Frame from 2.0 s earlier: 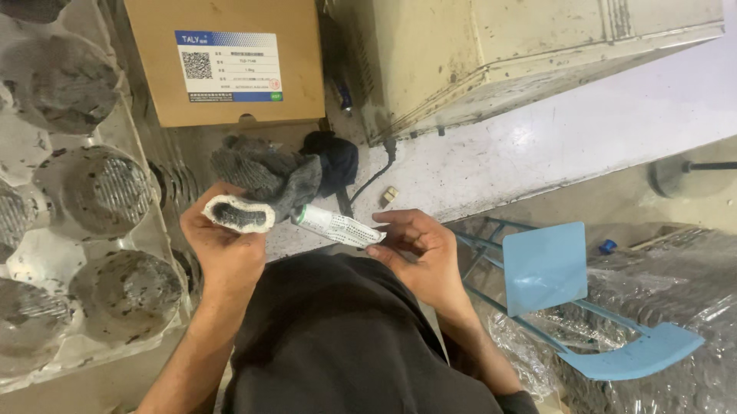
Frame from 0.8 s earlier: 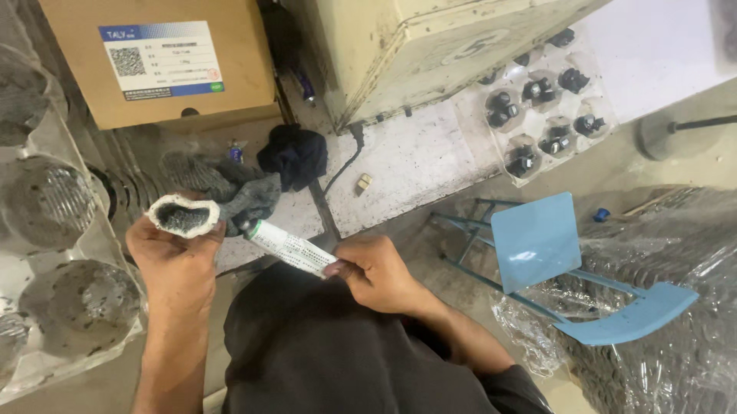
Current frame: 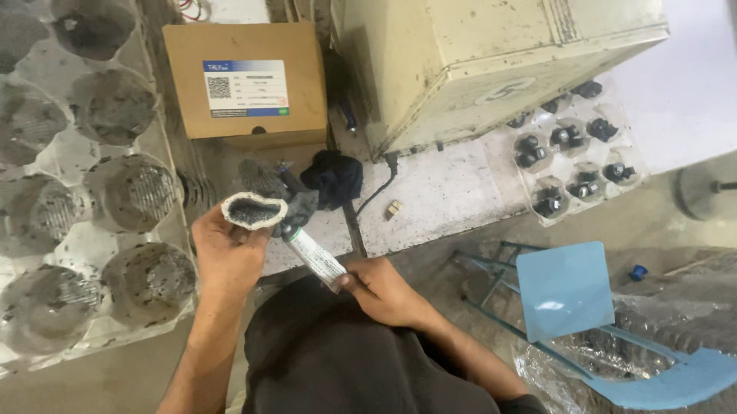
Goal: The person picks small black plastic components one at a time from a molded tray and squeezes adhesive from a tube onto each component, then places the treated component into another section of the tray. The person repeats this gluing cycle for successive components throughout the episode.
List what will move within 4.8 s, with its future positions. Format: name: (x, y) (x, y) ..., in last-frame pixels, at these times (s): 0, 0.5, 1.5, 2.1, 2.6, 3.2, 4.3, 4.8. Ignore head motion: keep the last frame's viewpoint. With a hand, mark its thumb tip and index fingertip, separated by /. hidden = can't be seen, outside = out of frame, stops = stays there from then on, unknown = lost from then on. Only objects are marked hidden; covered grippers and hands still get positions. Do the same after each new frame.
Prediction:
white adhesive tube: (314, 256) (309, 252) (315, 254) (312, 260) (299, 298) (304, 284) (297, 272) (290, 271)
gray work glove with white cuff: (269, 201) (261, 195) (261, 202) (260, 210) (264, 210) (257, 202) (247, 184) (236, 184)
left hand: (273, 220)/(267, 204) (264, 216)/(261, 198) (266, 219)/(263, 204) (265, 226)/(261, 211) (251, 224)/(253, 203) (247, 217)/(248, 198) (244, 205)/(239, 184) (235, 203)/(229, 183)
right hand: (339, 276)/(331, 280) (324, 284)/(319, 280) (335, 260)/(329, 279) (322, 287)/(320, 288) (328, 364)/(322, 336) (346, 323)/(322, 337) (311, 321)/(308, 324) (316, 313)/(312, 312)

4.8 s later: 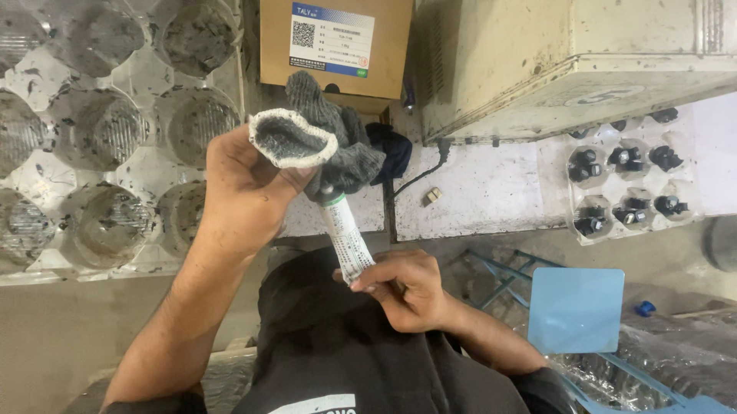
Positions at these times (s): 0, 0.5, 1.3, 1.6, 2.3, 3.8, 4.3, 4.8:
white adhesive tube: (348, 238) (355, 262) (336, 247) (339, 219) (355, 210) (351, 164) (269, 184) (220, 186)
gray work glove with white cuff: (320, 140) (337, 168) (292, 150) (292, 153) (298, 166) (347, 146) stops
left hand: (316, 159)/(316, 138) (323, 174)/(328, 152) (272, 169)/(265, 151) (262, 190)/(262, 172) (295, 183)/(288, 174) outside unknown
right hand: (364, 285)/(364, 283) (364, 307)/(347, 311) (353, 307)/(343, 230) (349, 256)/(349, 219) (374, 221)/(379, 211) (375, 172)/(359, 157) (285, 197)/(282, 178) (218, 212)/(243, 190)

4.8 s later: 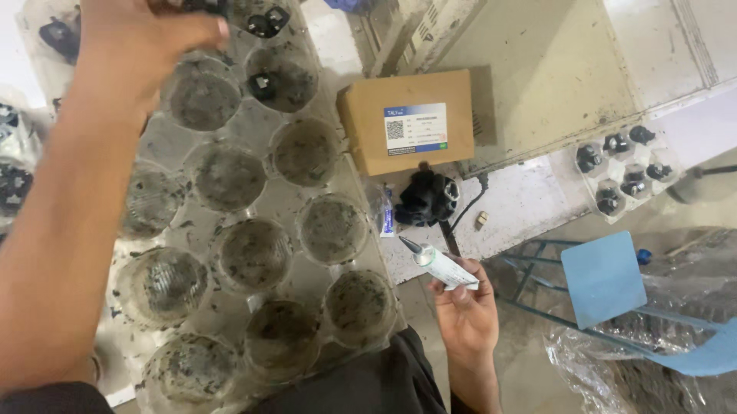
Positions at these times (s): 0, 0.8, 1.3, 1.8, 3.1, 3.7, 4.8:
white adhesive tube: (446, 268) (397, 340) (394, 361) (403, 377) (410, 376) (411, 367) (404, 344)
small black plastic component: (207, 7) (265, 347) (272, 369) (286, 374) (305, 356) (314, 353) (314, 341)
left hand: (219, 31)/outside (277, 357)/(250, 325) (284, 382)/(262, 351) (296, 387)/(278, 352) (311, 373)/(298, 335) (326, 375)/(308, 330) (309, 364)/(319, 320)
right hand: (462, 290)/(464, 266) (416, 366)/(433, 331) (409, 384)/(424, 351) (419, 395)/(440, 367) (417, 385)/(442, 372) (425, 376)/(445, 362) (415, 354)/(437, 340)

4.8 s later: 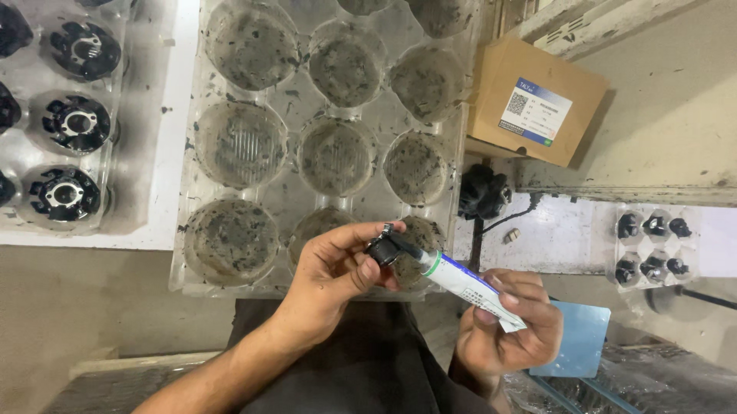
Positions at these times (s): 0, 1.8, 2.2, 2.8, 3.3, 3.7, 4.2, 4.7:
white adhesive tube: (470, 287) (522, 244) (533, 255) (506, 254) (463, 314) (463, 322) (464, 331) (466, 327)
small black plastic component: (383, 247) outside hidden hidden hidden hidden hidden hidden
small black plastic component: hidden hidden outside (392, 188) (359, 254) (365, 266) (372, 269) (369, 264)
left hand: (375, 265)/(391, 231) outside outside (384, 209)/(377, 157) (363, 274)/(360, 230) (366, 283)/(369, 237) stops
right hand: (483, 299)/(507, 297) (550, 262)/(539, 244) (561, 272)/(548, 253) (528, 279)/(528, 252) (479, 338)/(510, 320) (481, 344)/(506, 330) (482, 342)/(505, 343) (482, 337)/(504, 336)

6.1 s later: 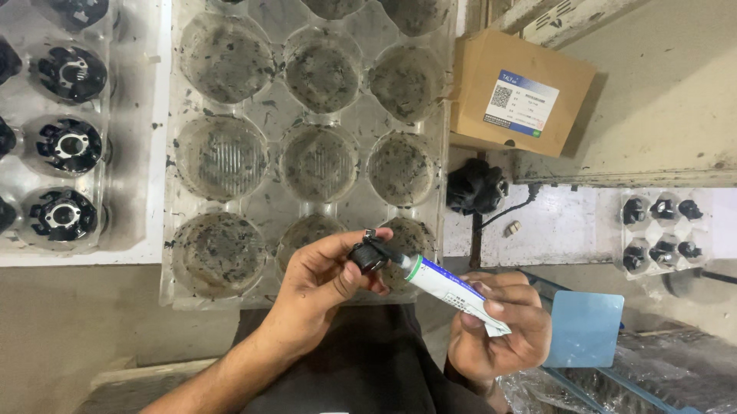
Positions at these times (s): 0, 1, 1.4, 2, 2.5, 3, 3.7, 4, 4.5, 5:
white adhesive tube: (453, 292) (535, 280) (537, 265) (506, 240) (467, 273) (457, 315) (453, 317) (453, 311) (462, 303) (464, 301)
small black plastic component: (368, 254) outside hidden hidden hidden hidden hidden hidden hidden hidden
small black plastic component: hidden hidden hidden (430, 3) (342, 225) (349, 245) (359, 245) (358, 238) (370, 242) (381, 252)
left hand: (358, 270)/(379, 238) outside outside (421, 35)/outside (366, 253)/(356, 197) (353, 264)/(352, 217) (363, 273)/(365, 216) (360, 265)/(361, 211) (370, 265)/(376, 219) (371, 271)/(386, 234)
right hand: (469, 304)/(493, 302) (553, 300)/(564, 297) (557, 284)/(571, 277) (526, 255)/(529, 239) (482, 295)/(504, 274) (479, 331)/(506, 327) (469, 325)/(496, 331) (469, 319)/(497, 325) (479, 315)/(509, 313) (483, 310)/(514, 315)

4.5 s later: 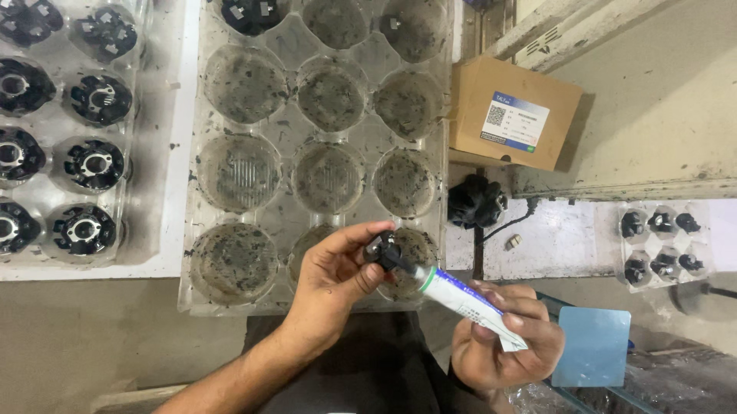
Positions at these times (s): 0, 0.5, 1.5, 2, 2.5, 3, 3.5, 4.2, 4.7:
white adhesive tube: (470, 305) (472, 303) (521, 280) (534, 308) (613, 332) outside (736, 364) (695, 308) (736, 293)
small black plastic component: (383, 250) (394, 258) (396, 125) hidden hidden hidden hidden hidden hidden
small clear molded tray of black components: (663, 236) (663, 236) (663, 236) (663, 236) (663, 236) (663, 236) (663, 236) (679, 199) (677, 187)
left hand: (385, 270)/(388, 229) (385, 275)/(397, 242) (391, 154)/(391, 116) unknown
right hand: (486, 315)/(514, 313) (490, 311)/(518, 315) (533, 296)/(557, 292) (551, 329)/(567, 329) (637, 354)/(643, 351) outside outside (685, 288)/(679, 296) (722, 281)/(727, 286)

